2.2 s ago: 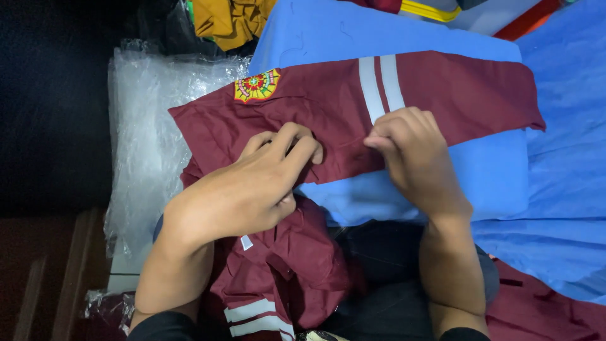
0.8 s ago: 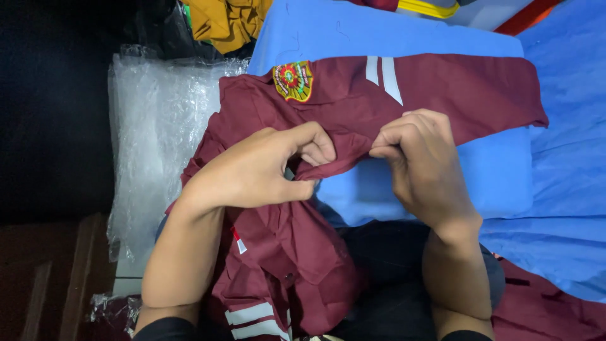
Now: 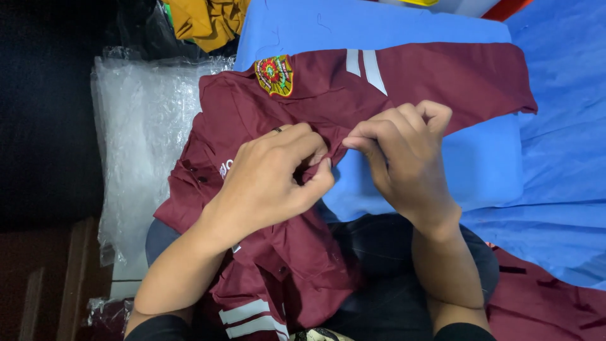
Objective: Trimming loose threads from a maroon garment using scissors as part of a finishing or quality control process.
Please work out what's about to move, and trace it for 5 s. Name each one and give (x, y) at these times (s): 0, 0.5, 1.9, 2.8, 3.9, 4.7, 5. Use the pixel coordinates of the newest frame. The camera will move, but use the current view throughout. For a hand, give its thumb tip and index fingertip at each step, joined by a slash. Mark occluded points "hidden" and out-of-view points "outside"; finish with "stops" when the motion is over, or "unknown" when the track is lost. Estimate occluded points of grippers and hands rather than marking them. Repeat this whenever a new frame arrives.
maroon shirt with reflective stripes: (298, 170) (295, 181) (291, 177) (287, 186) (292, 195) (279, 172) (272, 176)
left hand: (324, 163)/(307, 172) (310, 143)/(319, 162) (284, 157)/(256, 165) (317, 160)/(318, 160) (313, 170)/(307, 172) (274, 168)/(270, 169) (272, 151)/(270, 146)
right hand: (349, 136)/(355, 137) (339, 165)/(362, 192) (382, 145)/(386, 149) (360, 153)/(361, 155) (344, 181)/(349, 177) (332, 171)/(339, 162) (345, 157)/(349, 158)

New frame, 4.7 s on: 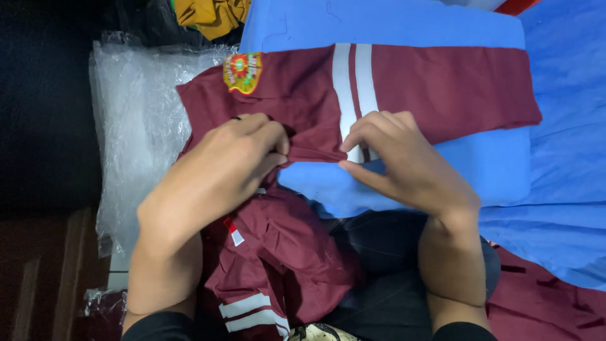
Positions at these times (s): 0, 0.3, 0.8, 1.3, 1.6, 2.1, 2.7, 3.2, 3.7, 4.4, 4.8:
maroon shirt with reflective stripes: (284, 166) (278, 169) (278, 174) (281, 180) (279, 182) (280, 187) (270, 179) (268, 178) (269, 183) (268, 184) (276, 180)
left hand: (279, 161)/(275, 162) (278, 144)/(276, 139) (335, 142)/(328, 144) (333, 143)/(326, 145) (327, 151)/(326, 145) (317, 157)/(330, 143) (278, 143)/(297, 142) (314, 140)/(306, 137) (304, 142)/(314, 147) (293, 142)/(317, 148) (281, 147)/(314, 143)
right hand: (339, 166)/(346, 156) (352, 151)/(356, 153) (349, 137)/(351, 138) (364, 148)/(360, 144) (348, 146)/(352, 140) (345, 157)/(345, 149) (372, 148)/(374, 143) (354, 143)/(354, 146) (354, 146)/(355, 145) (356, 147)/(335, 149) (373, 144)/(366, 139)

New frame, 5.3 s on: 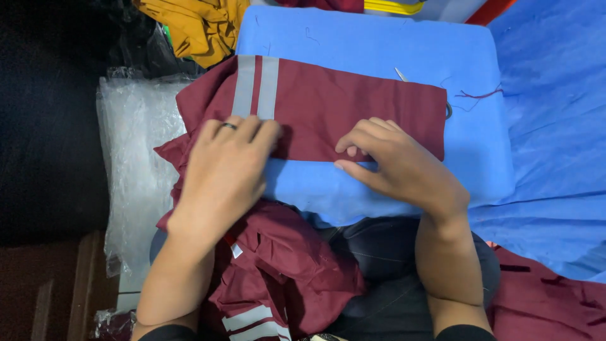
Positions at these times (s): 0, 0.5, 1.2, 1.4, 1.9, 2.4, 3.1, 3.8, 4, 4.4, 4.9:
maroon shirt with reflective stripes: (265, 189) (257, 196) (260, 194) (264, 195) (261, 196) (261, 199) (250, 201) (242, 203) (239, 204) (238, 206) (235, 201)
left hand: (251, 166)/(269, 141) (295, 150)/(293, 151) (281, 154)/(293, 143) (281, 150)/(292, 141) (285, 139)/(290, 127) (302, 145)/(303, 146) (327, 143)/(314, 163) (320, 140)/(332, 165) (320, 138)/(332, 157) (319, 144)/(331, 156) (313, 139)/(320, 171)
right hand: (339, 166)/(342, 158) (328, 155)/(332, 159) (345, 155)/(342, 153) (357, 152)/(354, 150) (357, 134)/(350, 129) (376, 154)/(371, 141) (332, 140)/(334, 136) (354, 125)/(332, 150) (333, 136)/(330, 150) (341, 134)/(337, 167) (367, 123)/(343, 119)

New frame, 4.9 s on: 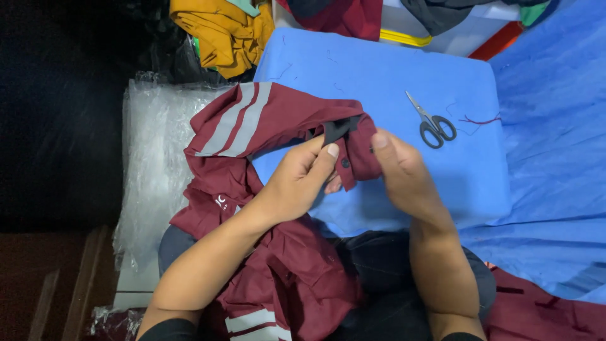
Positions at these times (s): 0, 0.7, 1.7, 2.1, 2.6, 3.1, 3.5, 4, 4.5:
maroon shirt with reflective stripes: (256, 199) (263, 198) (265, 201) (268, 199) (269, 204) (271, 205) (273, 206) (275, 205) (280, 199)
left hand: (335, 146)/(338, 175) (338, 157)/(352, 132) (334, 145)/(340, 152) (332, 144)/(330, 144) (326, 139)/(340, 138) (328, 160)/(338, 142) (325, 139)/(316, 146) (300, 113)/(299, 142) (274, 120)/(277, 151)
right hand: (380, 136)/(357, 132) (364, 218)/(391, 184) (403, 116)/(407, 125) (384, 129)/(396, 135) (390, 121)/(377, 128) (370, 151)/(374, 130) (350, 175)/(350, 124) (366, 141)/(354, 143) (455, 155)/(442, 155)

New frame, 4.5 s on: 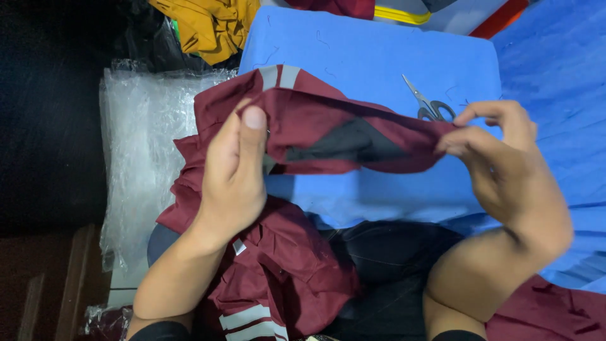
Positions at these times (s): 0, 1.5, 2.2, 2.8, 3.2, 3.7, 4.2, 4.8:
left hand: (252, 114)/(258, 148) (340, 166)/(333, 159) (316, 133)/(320, 140) (344, 157)/(329, 154) (338, 151)/(334, 157) (336, 151)/(343, 144) (337, 145)/(339, 143) (338, 139)/(327, 154)
right hand: (455, 144)/(441, 144) (356, 152)/(362, 130) (343, 161)/(352, 137) (343, 162)/(345, 130) (343, 159)/(345, 144) (343, 162)/(354, 144) (351, 151)/(359, 150) (348, 156)/(359, 151)

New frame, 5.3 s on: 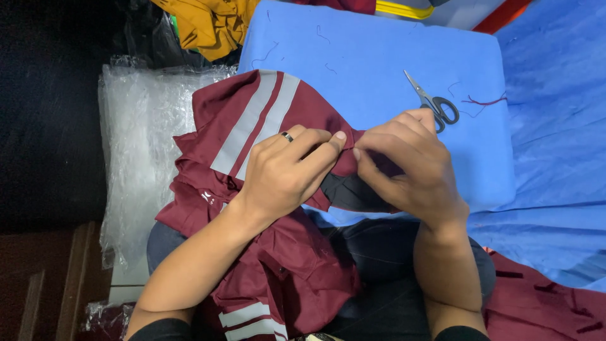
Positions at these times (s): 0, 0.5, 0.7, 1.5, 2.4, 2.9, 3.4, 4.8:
left hand: (339, 137)/(329, 151) (340, 147)/(340, 142) (341, 147)/(340, 143) (340, 145)/(343, 139) (343, 138)/(336, 149) (344, 142)/(340, 151) (343, 146)/(358, 123) (335, 143)/(338, 140)
right hand: (355, 144)/(360, 154) (356, 145)/(360, 147) (352, 143)/(357, 139) (376, 138)/(368, 135) (357, 147)/(361, 149) (358, 147)/(359, 145) (364, 146)/(373, 138) (420, 116)/(426, 109)

